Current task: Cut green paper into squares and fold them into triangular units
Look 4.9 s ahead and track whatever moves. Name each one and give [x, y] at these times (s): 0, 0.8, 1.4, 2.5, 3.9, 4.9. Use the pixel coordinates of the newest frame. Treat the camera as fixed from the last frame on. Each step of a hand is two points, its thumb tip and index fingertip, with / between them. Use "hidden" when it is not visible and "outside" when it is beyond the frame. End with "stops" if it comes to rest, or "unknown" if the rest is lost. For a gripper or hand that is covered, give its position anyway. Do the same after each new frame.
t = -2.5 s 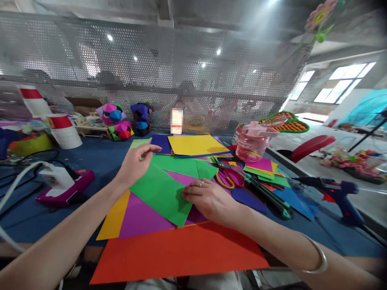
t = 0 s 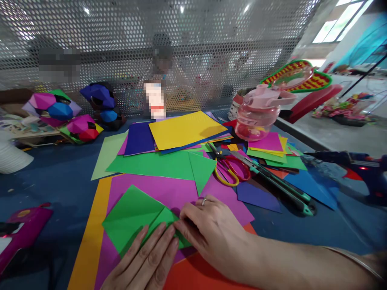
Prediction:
folded green paper: [143, 221] [143, 220] [144, 219] [145, 225] [146, 229] [146, 224]
left hand: [161, 274]/[178, 245] [150, 260]/[178, 241] [168, 284]/[179, 237] [148, 270]/[172, 238] outside/[149, 265] [147, 252]/[174, 245]
right hand: [178, 221]/[187, 229] [183, 227]/[196, 237] [180, 228]/[195, 235] [178, 219]/[183, 226] [176, 218]/[178, 227] [181, 221]/[178, 224]

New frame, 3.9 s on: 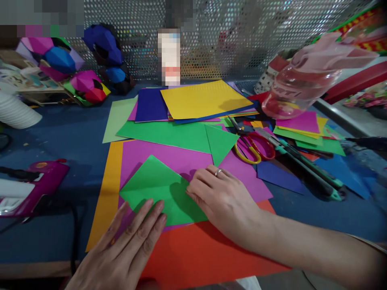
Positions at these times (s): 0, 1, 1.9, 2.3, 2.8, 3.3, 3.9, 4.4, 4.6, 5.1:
folded green paper: [161, 193] [161, 188] [168, 189] [166, 189] [172, 189] [172, 193] [168, 191] [166, 193] [166, 193] [171, 196]
left hand: [164, 289]/[163, 223] [163, 212]/[190, 209] [162, 215]/[199, 202] [153, 216]/[194, 204] [153, 216]/[194, 203] [160, 214]/[202, 204] [155, 216]/[198, 206] [151, 242]/[188, 225] [145, 247]/[181, 227] [127, 248]/[169, 233]
right hand: [191, 187]/[193, 195] [195, 190]/[192, 192] [188, 254]/[166, 239] [199, 255]/[187, 232] [230, 252]/[212, 222] [247, 255]/[242, 213] [193, 266]/[197, 216] [195, 275]/[195, 217] [202, 264]/[196, 217] [240, 272]/[230, 215]

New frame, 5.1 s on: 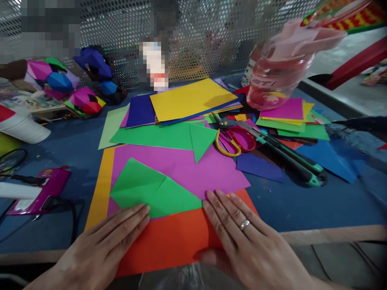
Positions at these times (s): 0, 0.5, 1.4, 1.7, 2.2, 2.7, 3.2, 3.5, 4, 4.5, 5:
folded green paper: [152, 191] [151, 193] [157, 165] [159, 164] [165, 173] [162, 169] [157, 169] [160, 164] [167, 174] [162, 175] [162, 148]
left hand: [116, 237]/[150, 223] [108, 238]/[141, 226] [111, 197]/[118, 187] [147, 179]/[148, 168] [158, 177]/[155, 181] [152, 168]/[148, 179] [149, 168]/[145, 182] [145, 168]/[148, 178] [141, 167]/[146, 169] [132, 164]/[139, 159] [141, 168]/[148, 175]
right hand: [205, 253]/[206, 205] [203, 242]/[206, 204] [160, 170]/[167, 169] [158, 170]/[161, 164] [169, 177]/[170, 170] [169, 167]/[178, 169] [166, 164]/[160, 167] [170, 158]/[174, 168] [172, 155]/[165, 156] [176, 168]/[161, 163] [168, 161]/[186, 175]

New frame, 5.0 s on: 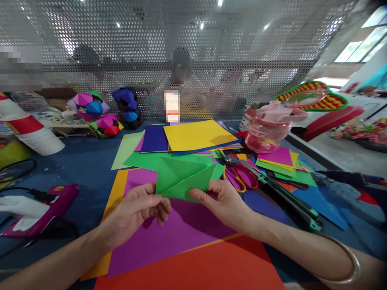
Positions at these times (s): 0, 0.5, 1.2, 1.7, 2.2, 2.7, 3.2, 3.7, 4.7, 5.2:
folded green paper: [183, 179] [177, 187] [176, 202] [177, 206] [177, 210] [181, 216] [181, 218] [183, 218] [181, 218] [168, 229]
scissors with yellow and red handles: [237, 172] [237, 172] [237, 172] [237, 172] [237, 172] [237, 172] [237, 172] [237, 172] [242, 167] [185, 224]
left hand: [166, 196]/[167, 204] [173, 197]/[161, 219] [173, 204]/[179, 198] [172, 205]/[177, 199] [178, 216]/[181, 209] [165, 224]/[184, 229] [173, 231]/[181, 236] [175, 241]/[187, 214] [169, 264]/[194, 198] [163, 274]/[194, 208]
right hand: [188, 192]/[201, 207] [186, 199]/[194, 209] [189, 207]/[193, 216] [196, 199]/[213, 215] [191, 192]/[213, 206] [190, 197]/[198, 206] [189, 198]/[191, 196] [194, 192]/[191, 188] [235, 170]/[235, 156] [170, 234]/[172, 216]

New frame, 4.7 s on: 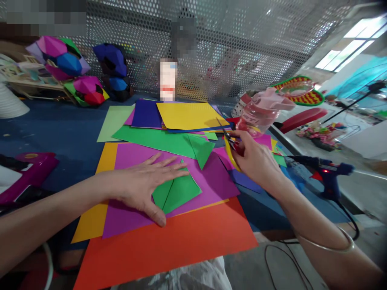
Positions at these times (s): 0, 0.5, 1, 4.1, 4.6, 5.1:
folded green paper: [175, 188] [163, 198] [165, 195] [165, 200] [170, 196] [167, 199]
scissors with yellow and red handles: [233, 147] [182, 191] [186, 184] [168, 187] [192, 177] [211, 169]
left hand: [165, 224]/[188, 172] [159, 232]/[187, 180] [165, 221]/[181, 181] [157, 234]/[179, 207] [155, 232]/[183, 175] [154, 235]/[184, 182]
right hand: [227, 149]/[228, 136] [167, 200]/[170, 185] [175, 190]/[173, 179] [152, 189]/[153, 205] [177, 169]/[174, 183] unknown

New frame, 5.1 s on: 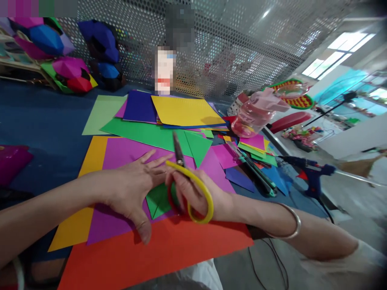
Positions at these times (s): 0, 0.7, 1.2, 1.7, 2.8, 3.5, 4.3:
folded green paper: [162, 198] [172, 183] [169, 175] [170, 168] [177, 162] [163, 184] [161, 169]
scissors with yellow and red handles: [208, 168] [224, 161] stops
left hand: [148, 237]/[180, 180] [162, 224]/[184, 165] [159, 216]/[171, 148] unknown

